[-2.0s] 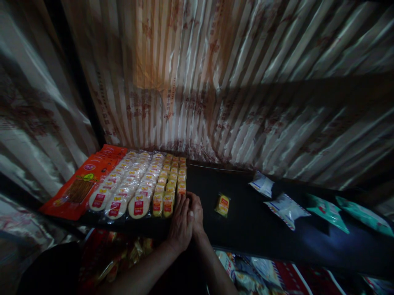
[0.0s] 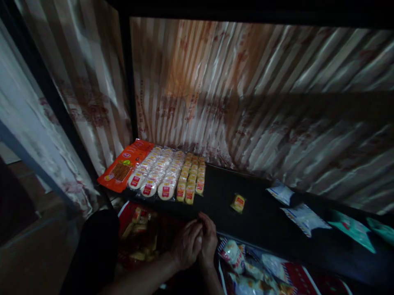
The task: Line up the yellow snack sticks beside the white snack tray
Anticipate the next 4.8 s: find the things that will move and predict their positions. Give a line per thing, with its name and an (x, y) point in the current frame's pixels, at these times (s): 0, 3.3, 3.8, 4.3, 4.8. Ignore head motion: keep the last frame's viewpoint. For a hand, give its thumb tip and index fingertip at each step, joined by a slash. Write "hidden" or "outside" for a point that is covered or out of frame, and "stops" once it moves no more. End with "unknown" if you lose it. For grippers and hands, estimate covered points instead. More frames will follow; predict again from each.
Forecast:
right hand: (200, 228)/(197, 218) (167, 246)/(163, 247) unknown

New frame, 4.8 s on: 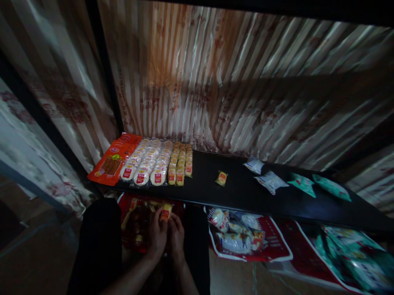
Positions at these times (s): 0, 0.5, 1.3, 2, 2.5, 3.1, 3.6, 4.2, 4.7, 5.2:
yellow snack packet with red label: (165, 214) (168, 211) (173, 209) (165, 212) (173, 205) (186, 196) (191, 190) (193, 182) (193, 176) (192, 174)
left hand: (164, 218)/(163, 210) (165, 218)/(166, 210) (164, 209)/(160, 206) (161, 203)/(158, 198) (169, 210)/(170, 206) (181, 203)/(183, 196) (189, 198)/(189, 190) (192, 189)/(192, 182) (194, 184)/(194, 179) (198, 184)/(200, 178)
right hand: (170, 218)/(168, 214) (171, 215)/(171, 211) (173, 213)/(181, 208) (171, 217)/(171, 216) (177, 215)/(177, 214) (189, 205)/(189, 205) (193, 197)/(194, 192) (195, 188)/(195, 185) (195, 183)/(194, 180) (195, 181)/(194, 178)

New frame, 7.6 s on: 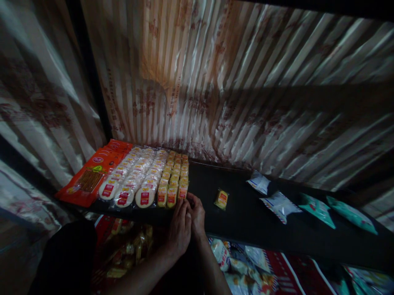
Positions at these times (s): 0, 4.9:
left hand: (188, 215)/(187, 202) (134, 251)/(138, 247)
right hand: (187, 201)/(187, 195) (138, 261)/(138, 254)

